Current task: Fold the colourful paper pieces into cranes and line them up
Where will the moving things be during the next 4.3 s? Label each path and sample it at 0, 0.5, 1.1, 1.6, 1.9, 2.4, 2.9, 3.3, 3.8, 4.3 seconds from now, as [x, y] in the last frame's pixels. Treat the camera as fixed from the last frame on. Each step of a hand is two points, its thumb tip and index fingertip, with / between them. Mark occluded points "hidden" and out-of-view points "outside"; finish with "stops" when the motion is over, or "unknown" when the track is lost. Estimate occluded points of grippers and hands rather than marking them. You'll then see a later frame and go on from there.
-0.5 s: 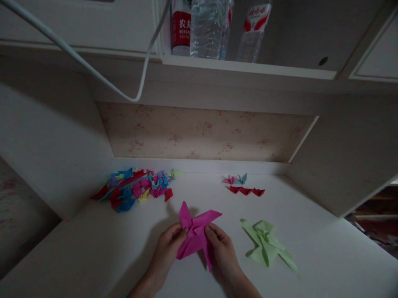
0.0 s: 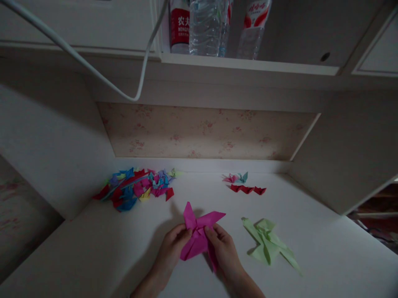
large magenta paper pinwheel: [200, 232] [262, 220] [286, 237] [282, 237] [280, 237] stops
left hand: [193, 228]/[196, 227] [192, 227]/[194, 228] [193, 231]/[194, 230] [193, 232]/[194, 230] [194, 232]/[194, 230] [194, 232]/[195, 231] [192, 234]/[194, 233] [188, 229]/[191, 230] [160, 190]/[157, 189] [160, 189]/[159, 190]
right hand: [206, 227]/[202, 227] [269, 216]/[265, 218] [289, 231]/[287, 235] unknown

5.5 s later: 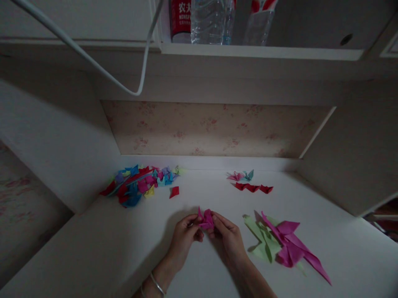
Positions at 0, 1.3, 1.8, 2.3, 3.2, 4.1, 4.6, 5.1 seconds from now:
magenta paper crane: [206, 220] [200, 219] [202, 219] [202, 220] [206, 224] [204, 224] [195, 223] [200, 224]
left hand: [203, 221]/[204, 219] [198, 220]/[197, 215] [200, 220]/[198, 218] [199, 219]/[199, 216] [205, 226]/[208, 221] [201, 222]/[204, 221] [193, 217]/[194, 217] [198, 219]/[201, 217]
right hand: [214, 218]/[209, 213] [211, 225]/[208, 217] [212, 226]/[210, 218] [210, 228]/[211, 213] [209, 230]/[212, 218] [207, 234]/[211, 220] [205, 241]/[207, 224] [212, 229]/[208, 220]

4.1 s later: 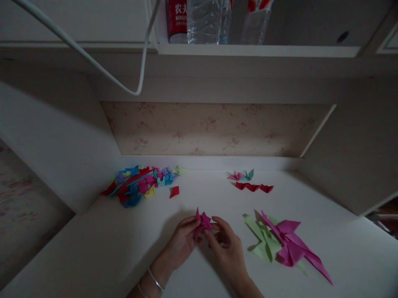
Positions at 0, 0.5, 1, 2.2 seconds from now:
magenta paper crane: [203, 223] [194, 221] [199, 223] [204, 219]
left hand: [200, 221]/[203, 220] [192, 216]/[194, 216] [197, 218]/[200, 216] [201, 218]/[204, 218]
right hand: [206, 232]/[211, 219] [204, 240]/[206, 223] [211, 228]/[208, 219] [211, 224]/[206, 220]

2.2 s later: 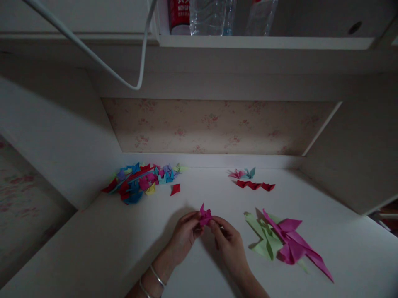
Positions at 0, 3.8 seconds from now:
magenta paper crane: [205, 217] [231, 173]
left hand: [203, 215]/[205, 215] [213, 207]/[213, 214]

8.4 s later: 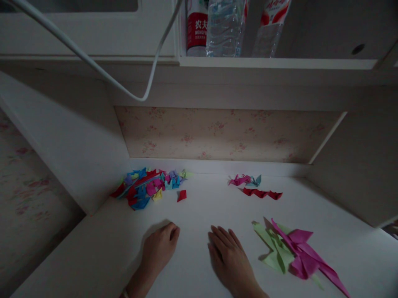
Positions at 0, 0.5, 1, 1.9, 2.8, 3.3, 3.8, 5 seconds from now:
right hand: [214, 246]/[207, 234] [214, 246]/[207, 234] [214, 246]/[207, 234] [227, 221]/[223, 214] [249, 185]/[245, 186] [247, 182]/[244, 181] unknown

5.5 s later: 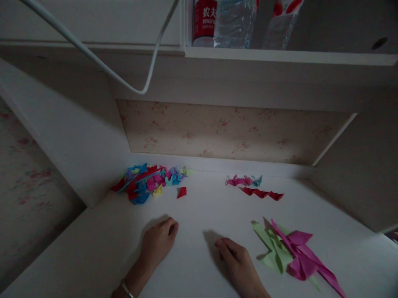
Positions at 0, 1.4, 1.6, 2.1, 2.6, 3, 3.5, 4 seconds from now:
small red paper boat: [182, 192] [195, 197] [210, 220] [213, 227] [214, 227] [215, 228] [226, 198] [238, 190]
left hand: [176, 225]/[174, 231] [192, 202]/[194, 200] [201, 219]/[206, 211] [207, 224]/[205, 217] [209, 225]/[207, 223] [209, 226]/[209, 227] [221, 198]/[222, 198] [234, 189]/[235, 190]
right hand: [219, 241]/[220, 260] [220, 231]/[216, 241] [226, 216]/[215, 215] [221, 226]/[217, 226] [224, 225]/[219, 226] [225, 226]/[219, 227] [223, 228]/[217, 231] [223, 227]/[217, 233]

